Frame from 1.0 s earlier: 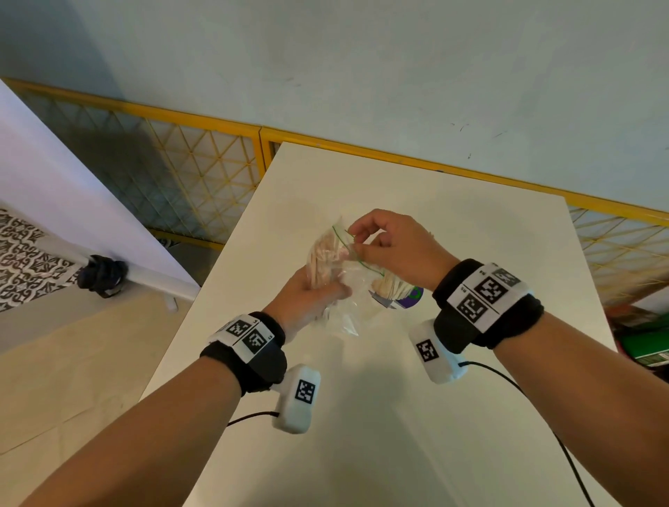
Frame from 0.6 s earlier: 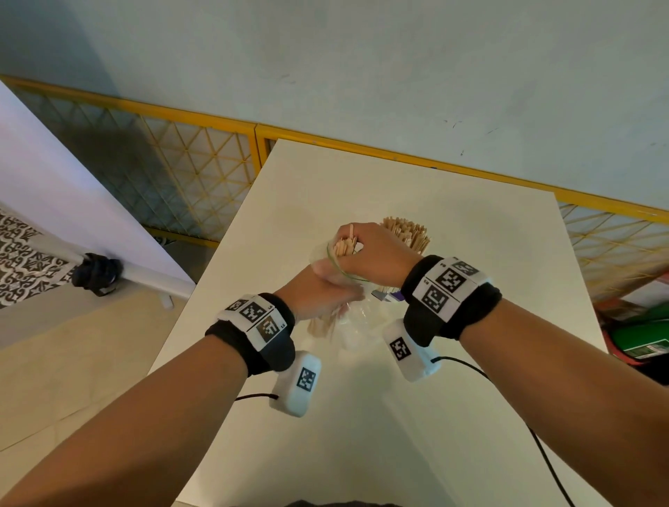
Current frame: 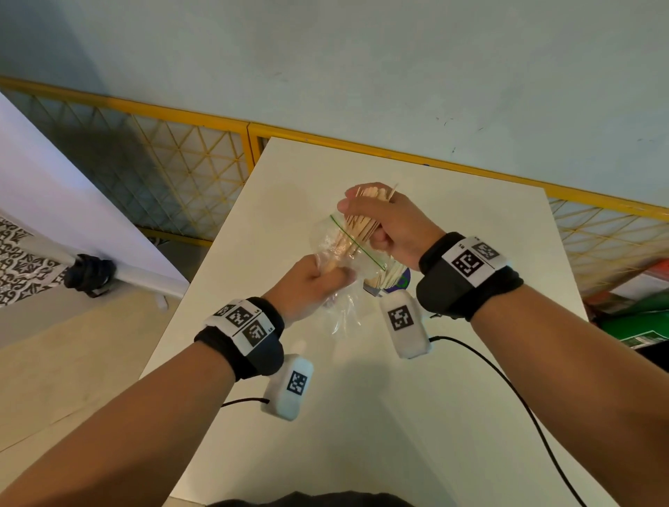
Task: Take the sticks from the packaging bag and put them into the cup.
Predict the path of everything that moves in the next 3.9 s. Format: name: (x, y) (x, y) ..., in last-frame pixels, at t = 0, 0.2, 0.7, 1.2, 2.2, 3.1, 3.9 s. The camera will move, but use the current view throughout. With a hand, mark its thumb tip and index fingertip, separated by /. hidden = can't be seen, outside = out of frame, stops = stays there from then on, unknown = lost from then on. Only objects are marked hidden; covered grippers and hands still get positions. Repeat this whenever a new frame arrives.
clear zip bag with green seal: (342, 272) (340, 274) (341, 268) (324, 272) (322, 268) (321, 265) (315, 265)
bundle of wooden sticks: (353, 231) (358, 231) (380, 206) (411, 201) (396, 227) (389, 236) (373, 247)
left hand: (357, 270)/(346, 294) (354, 272)/(350, 291) (354, 269)/(341, 287) (333, 271)/(315, 293) (331, 266)/(314, 287) (331, 260)/(321, 275) (325, 263)/(318, 276)
right hand: (339, 206)/(349, 204) (339, 211)/(337, 219) (382, 174)/(395, 197) (406, 173)/(415, 196) (386, 206)/(399, 219) (378, 211)/(391, 235) (378, 220)/(376, 213)

